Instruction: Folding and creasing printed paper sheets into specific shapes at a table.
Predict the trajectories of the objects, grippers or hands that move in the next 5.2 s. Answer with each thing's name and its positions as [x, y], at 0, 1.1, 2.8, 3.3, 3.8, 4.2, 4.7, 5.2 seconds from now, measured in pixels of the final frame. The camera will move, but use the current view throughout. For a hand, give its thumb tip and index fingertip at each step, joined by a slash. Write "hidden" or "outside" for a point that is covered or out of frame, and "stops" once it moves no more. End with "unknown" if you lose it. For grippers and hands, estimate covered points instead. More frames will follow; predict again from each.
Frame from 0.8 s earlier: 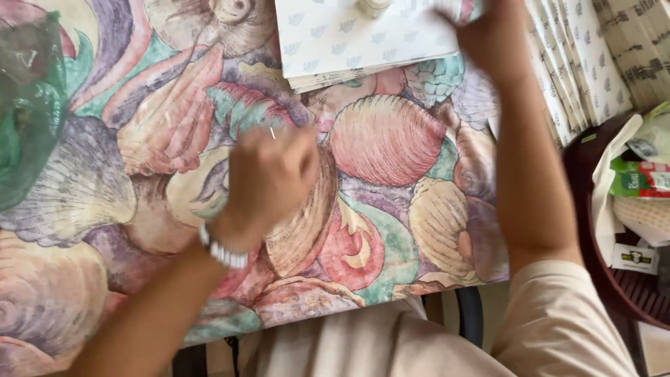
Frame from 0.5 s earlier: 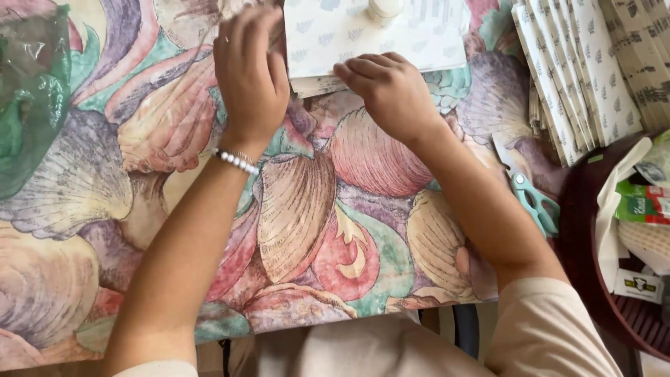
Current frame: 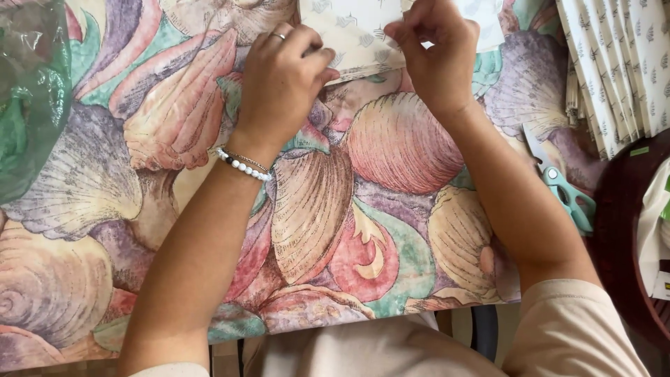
white leaf-printed paper sheets: [372, 26] [360, 38] [303, 93] [284, 177] [383, 178] [387, 215] [369, 238] [360, 235]
left hand: [337, 74]/[329, 55] [332, 53]/[333, 61] [238, 90]/[239, 73] [222, 152]/[228, 128] [266, 215]/[271, 185] [262, 248]/[272, 230] [242, 241]/[257, 229] [240, 229]/[252, 228]
right hand: [397, 28]/[405, 34] [378, 26]/[381, 29] unknown

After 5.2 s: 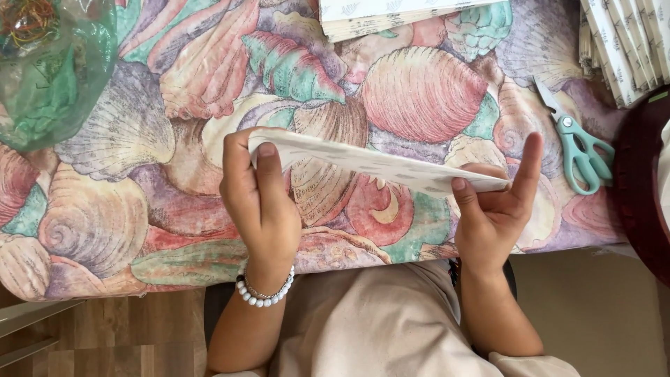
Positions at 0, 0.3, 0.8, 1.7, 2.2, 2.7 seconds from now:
white leaf-printed paper sheets: [375, 163] [372, 158] [372, 150] [372, 158] [368, 148] [360, 159]
left hand: [265, 148]/[275, 150] [268, 145]/[276, 143] [267, 142]/[263, 125] [260, 143]/[275, 148] [267, 147]/[280, 146] [263, 169]/[281, 173]
right hand: [458, 179]/[539, 140] [456, 175]/[532, 143] [458, 173]/[539, 144] [458, 173]/[537, 142] [438, 143]/[452, 118] [424, 112]/[431, 126]

